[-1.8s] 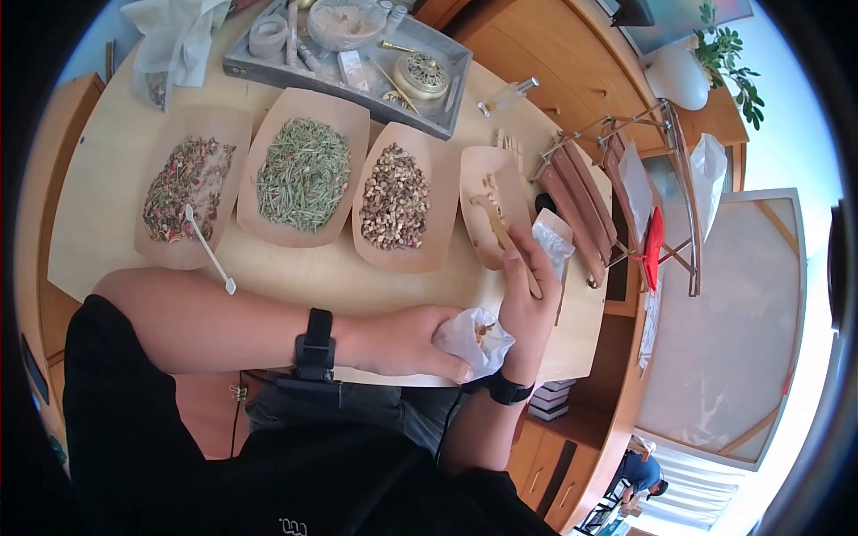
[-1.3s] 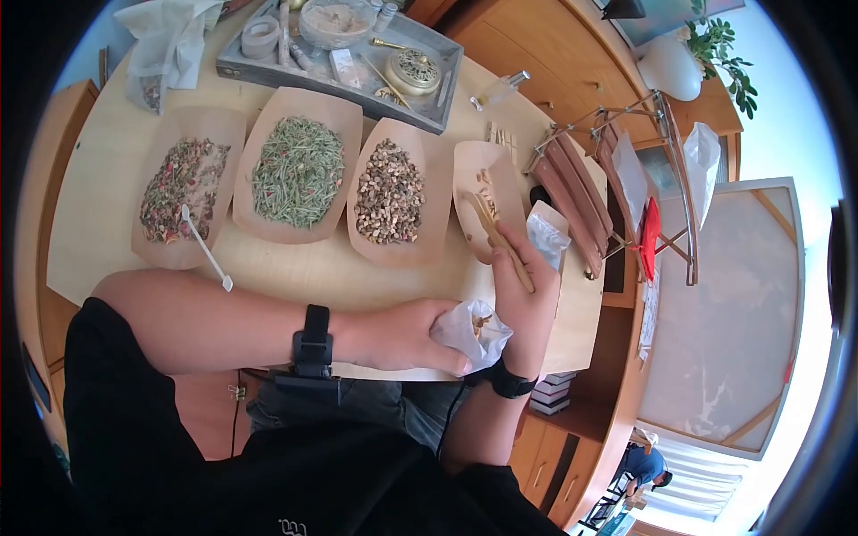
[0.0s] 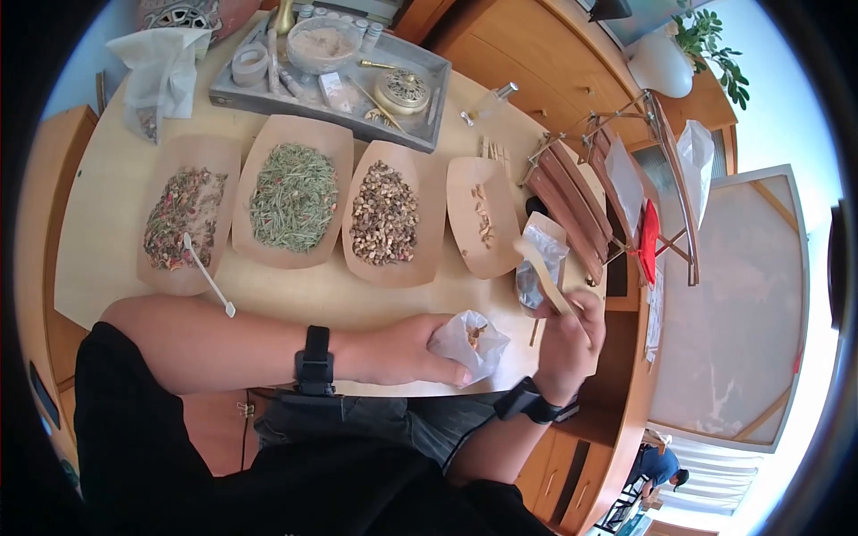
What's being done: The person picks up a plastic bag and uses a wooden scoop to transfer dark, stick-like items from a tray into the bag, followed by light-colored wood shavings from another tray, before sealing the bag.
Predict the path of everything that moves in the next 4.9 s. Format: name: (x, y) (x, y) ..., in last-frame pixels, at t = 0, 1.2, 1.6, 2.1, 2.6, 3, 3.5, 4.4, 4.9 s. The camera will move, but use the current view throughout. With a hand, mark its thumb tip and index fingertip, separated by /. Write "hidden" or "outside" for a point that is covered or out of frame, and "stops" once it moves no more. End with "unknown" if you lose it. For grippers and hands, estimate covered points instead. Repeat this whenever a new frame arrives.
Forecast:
small white translucent bag: (471, 346) (468, 374) (469, 380) (472, 362) (470, 352) (472, 367) (472, 355) (470, 363) (471, 366)
wooden tongs: (546, 279) (537, 267) (523, 259) (531, 260) (533, 377) (549, 261) (523, 229) (552, 262) (520, 235)
left hand: (470, 380)/(483, 349) (458, 405)/(498, 348) (451, 407)/(485, 358) (451, 393)/(478, 345) (462, 391)/(482, 337) (460, 398)/(485, 357) (463, 390)/(486, 346) (458, 395)/(482, 354) (458, 396)/(478, 361)
right hand: (566, 315)/(570, 292) (530, 276)/(533, 258) (519, 264)/(521, 248) (525, 265)/(531, 247) (556, 401)/(564, 385) (547, 269)/(551, 256) (521, 238)/(525, 224) (561, 274)/(564, 269) (514, 237)/(522, 228)

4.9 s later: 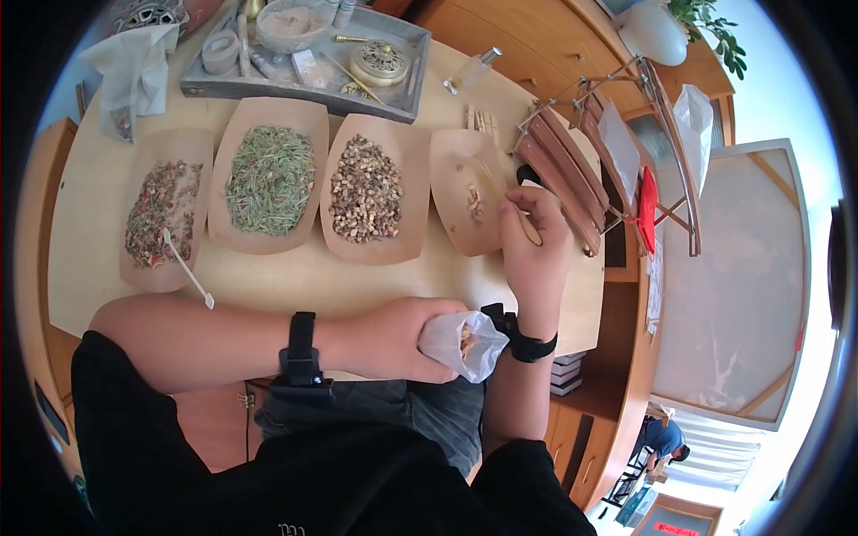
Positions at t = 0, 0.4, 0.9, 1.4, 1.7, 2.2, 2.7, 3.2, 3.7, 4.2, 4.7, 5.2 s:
small white translucent bag: (464, 344) (464, 342) (463, 334) (463, 335) (460, 317) (461, 339) (462, 337) (463, 335) (461, 323) (462, 332) (462, 337) (461, 321)
wooden tongs: (509, 204) (515, 206) (518, 216) (513, 205) (551, 296) (540, 279) (492, 275) (485, 270) (543, 289) (545, 301) (510, 272) (539, 288)
left hand: (451, 377)/(471, 339) (451, 375)/(474, 335) (452, 375)/(476, 325) (455, 370)/(474, 328) (458, 361)/(475, 308) (454, 372)/(473, 329) (446, 375)/(473, 330) (449, 375)/(474, 327) (458, 362)/(474, 316) (456, 372)/(474, 323) (444, 378)/(471, 329) (457, 364)/(473, 312)
right hand: (504, 206)/(512, 197) (518, 216)/(525, 205) (514, 223)/(525, 206) (514, 221)/(523, 202) (579, 318)/(592, 307) (546, 291)/(555, 276) (496, 287)/(513, 260) (488, 286)/(501, 260) (558, 315)/(569, 305) (549, 322)/(559, 313) (509, 287)/(520, 279) (557, 313)/(576, 305)

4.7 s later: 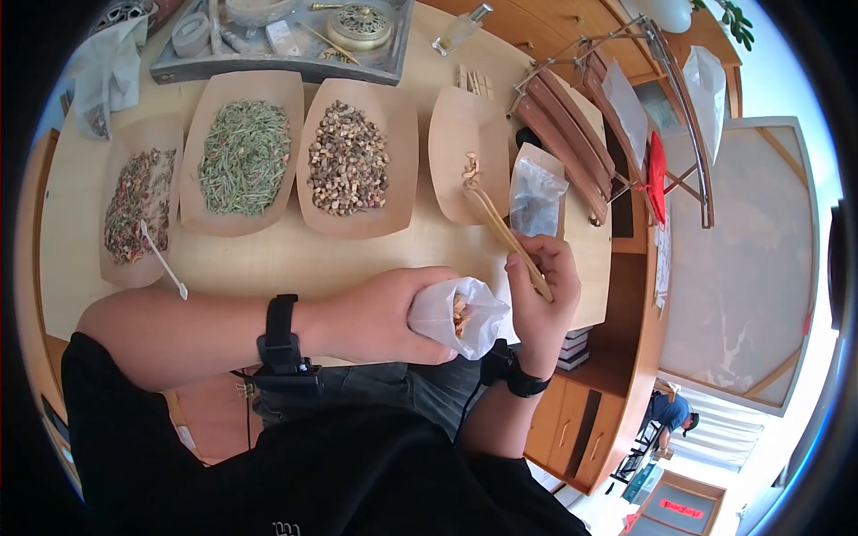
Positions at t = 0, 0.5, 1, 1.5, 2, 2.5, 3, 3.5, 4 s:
small white translucent bag: (459, 316) (458, 298) (458, 310) (459, 315) (461, 314) (460, 310) (458, 304) (455, 287) (460, 309)
wooden tongs: (511, 243) (544, 260) (543, 251) (516, 218) (512, 216) (515, 227) (543, 226) (560, 299) (521, 204)
left hand: (440, 362)/(469, 307) (454, 347)/(471, 288) (445, 355)/(467, 304) (443, 360)/(470, 306) (441, 356)/(470, 302) (444, 354)/(471, 300) (455, 343)/(468, 302) (459, 331)/(470, 286) (446, 354)/(468, 300)
right hand: (510, 258)/(523, 250) (564, 287)/(585, 279) (572, 273)/(561, 256) (515, 228)/(528, 213) (515, 225)/(514, 237) (517, 234)/(516, 252) (561, 251)/(551, 276) (588, 330)/(568, 329) (520, 212)/(525, 226)

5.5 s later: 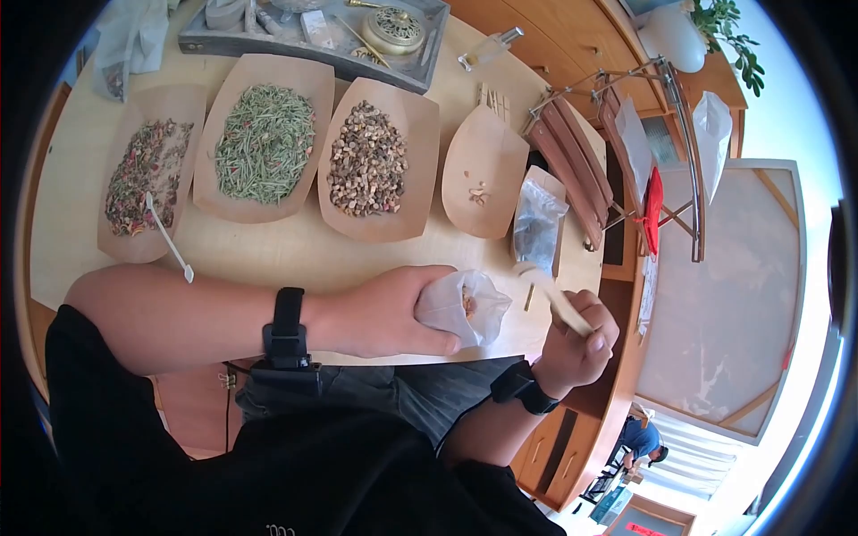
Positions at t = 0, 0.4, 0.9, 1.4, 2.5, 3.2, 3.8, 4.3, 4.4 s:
wooden tongs: (563, 306) (516, 220) (508, 218) (571, 313) (532, 209) (546, 190) (542, 153) (576, 168) (610, 221)
right hand: (599, 338)/(574, 336) (522, 232)/(521, 248) (511, 228)/(518, 244) (614, 337)/(590, 337) (558, 201)/(539, 205) (546, 195)/(553, 174) (542, 157)/(545, 139) (576, 176)/(585, 157) (624, 227)/(645, 208)

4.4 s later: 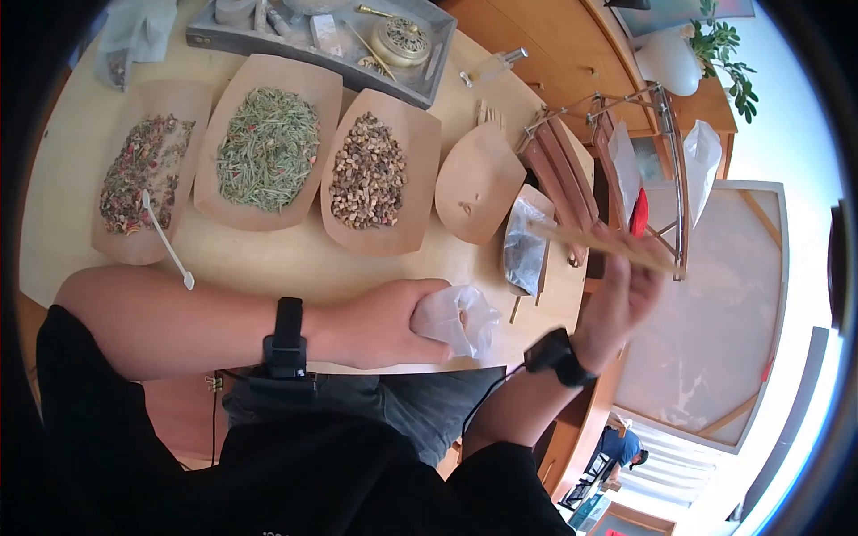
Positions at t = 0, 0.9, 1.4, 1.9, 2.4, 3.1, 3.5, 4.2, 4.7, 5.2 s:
wooden tongs: (599, 244) (530, 207) (538, 199) (555, 211) (568, 253) (535, 209) (560, 306) (525, 207) (587, 286) (537, 224)
right hand: (613, 250)/(633, 234) (526, 209)/(535, 196) (532, 202)/(541, 188) (549, 209)/(560, 201) (579, 253)/(592, 243) (531, 206)/(544, 192) (588, 311)/(598, 291) (521, 211)/(526, 194) (613, 288)/(615, 265) (530, 224)/(536, 210)

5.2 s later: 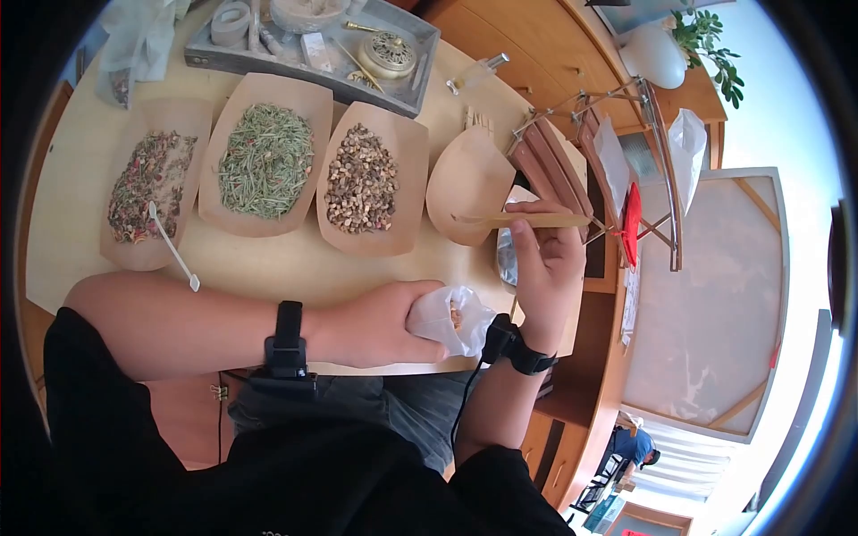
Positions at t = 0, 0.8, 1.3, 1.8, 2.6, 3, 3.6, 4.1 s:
small white translucent bag: (450, 319) (450, 311) (451, 306) (446, 317) (505, 382) (536, 374) (541, 360) (530, 222)
wooden tongs: (524, 220) (536, 227) (535, 232) (571, 312) (550, 398) (562, 392) (577, 356) (577, 220)
left hand: (446, 352)/(457, 317) (452, 353)/(466, 309) (453, 345)/(464, 302) (447, 354)/(464, 305) (491, 410)/(492, 368) (521, 379)/(535, 355) (539, 354)/(537, 339) (556, 197)/(545, 190)
right hand: (517, 221)/(522, 206) (532, 230)/(540, 216) (531, 234)/(538, 223) (568, 315)/(573, 295) (538, 403)/(540, 391) (547, 395)/(557, 386) (556, 351)/(568, 341) (551, 225)/(554, 223)

